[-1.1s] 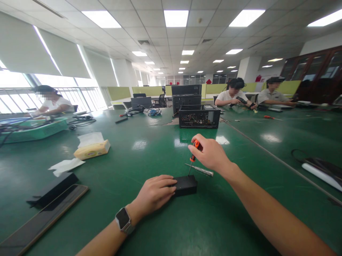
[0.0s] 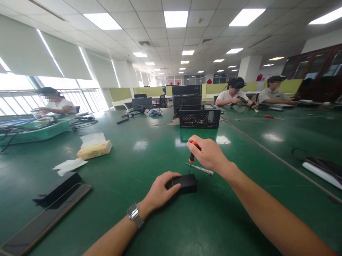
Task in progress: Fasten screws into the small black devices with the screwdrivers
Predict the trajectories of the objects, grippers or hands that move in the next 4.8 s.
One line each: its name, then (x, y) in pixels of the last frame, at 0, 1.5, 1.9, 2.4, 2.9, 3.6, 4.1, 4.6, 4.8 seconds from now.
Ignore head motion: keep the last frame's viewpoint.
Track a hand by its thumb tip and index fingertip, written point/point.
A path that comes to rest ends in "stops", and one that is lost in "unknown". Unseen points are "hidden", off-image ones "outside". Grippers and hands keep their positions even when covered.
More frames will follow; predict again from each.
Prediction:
orange and black screwdriver: (192, 154) (193, 155) (195, 154) (188, 159) (187, 162) (184, 165) (186, 163) stops
left hand: (180, 185)/(181, 177) (179, 191)/(185, 188) (179, 190)/(183, 191) (179, 190)/(182, 192) (179, 190)/(181, 192) (180, 190)/(183, 190) stops
right hand: (190, 143)/(190, 148) (191, 149)/(191, 147) (192, 146)/(193, 145) (186, 152)/(188, 152) (184, 153)/(186, 154) (180, 166)/(181, 162) (183, 160)/(185, 154) (182, 159)/(184, 155) (185, 160)/(184, 153)

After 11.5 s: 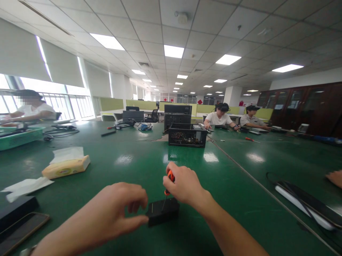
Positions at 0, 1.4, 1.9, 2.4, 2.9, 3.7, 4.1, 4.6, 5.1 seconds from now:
orange and black screwdriver: (168, 185) (167, 183) (167, 183) (165, 186) (164, 185) (161, 188) (166, 187) (196, 207) (191, 209)
left hand: (141, 222)/(137, 215) (164, 220)/(167, 204) (163, 216)/(166, 210) (163, 219)/(167, 208) (165, 218)/(167, 203) (165, 220)/(160, 213) (164, 220)/(161, 212) (165, 218)/(172, 205) (168, 219)/(179, 207)
right hand: (167, 178)/(170, 176) (165, 176)/(168, 176) (165, 176)/(168, 176) (165, 177)/(168, 177) (165, 177)/(168, 177) (166, 180)/(170, 181) (173, 173)/(178, 176) (188, 189)/(191, 189) (184, 198)/(187, 194)

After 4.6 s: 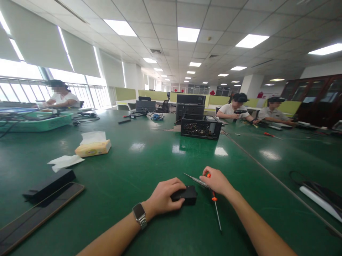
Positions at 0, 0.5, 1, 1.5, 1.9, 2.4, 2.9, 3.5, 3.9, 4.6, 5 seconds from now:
orange and black screwdriver: (213, 195) (206, 197) (207, 195) (207, 199) stops
slim clear-handled screwdriver: (198, 181) (198, 181) (195, 175) (199, 174) (196, 175) (197, 169) (207, 178) (203, 184) (203, 183) stops
small black box device: (183, 195) (184, 196) (184, 195) (183, 196) (180, 194) (178, 192) stops
left hand: (181, 201)/(187, 190) (183, 202)/(194, 193) (184, 202)/(192, 193) (184, 203)/(192, 193) (182, 200)/(189, 191) (181, 196)/(187, 188) (179, 197)/(187, 190) (180, 191)/(179, 193) (179, 190)/(179, 191) (181, 197)/(186, 190) (181, 197)/(186, 190)
right hand: (202, 178)/(204, 178) (198, 186)/(200, 182) (194, 180)/(200, 182) (197, 176)/(201, 180) (198, 176)/(195, 174) (200, 178)/(197, 171) (202, 172)/(203, 176) (194, 184)/(197, 185) (195, 179)/(202, 184) stops

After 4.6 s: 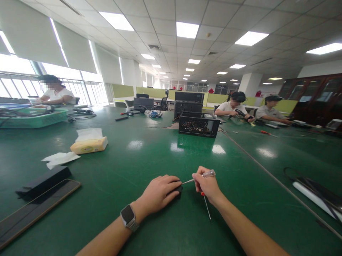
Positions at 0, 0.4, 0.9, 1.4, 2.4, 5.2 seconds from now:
slim clear-handled screwdriver: (200, 177) (201, 177) (200, 178) (198, 178) (192, 185) (199, 171)
right hand: (193, 174)/(198, 180) (193, 174)/(199, 179) (192, 174)/(198, 180) (189, 175)/(195, 180) (191, 185)/(190, 188) (189, 175)/(196, 182)

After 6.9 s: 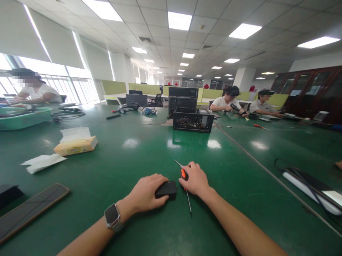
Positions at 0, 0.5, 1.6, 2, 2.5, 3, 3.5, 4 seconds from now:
orange and black screwdriver: (186, 185) (188, 176) (191, 168) (178, 160) (175, 158) (175, 158) (172, 159) (172, 160)
left hand: (165, 196)/(169, 184) (166, 191)/(168, 179) (167, 190)/(173, 181) stops
right hand: (181, 179)/(183, 170) (186, 180)/(184, 178) (196, 151)/(193, 151) (181, 143)/(179, 143) (178, 148)/(177, 143) (177, 149)/(175, 144) (177, 149)/(175, 144) (177, 150)/(173, 147)

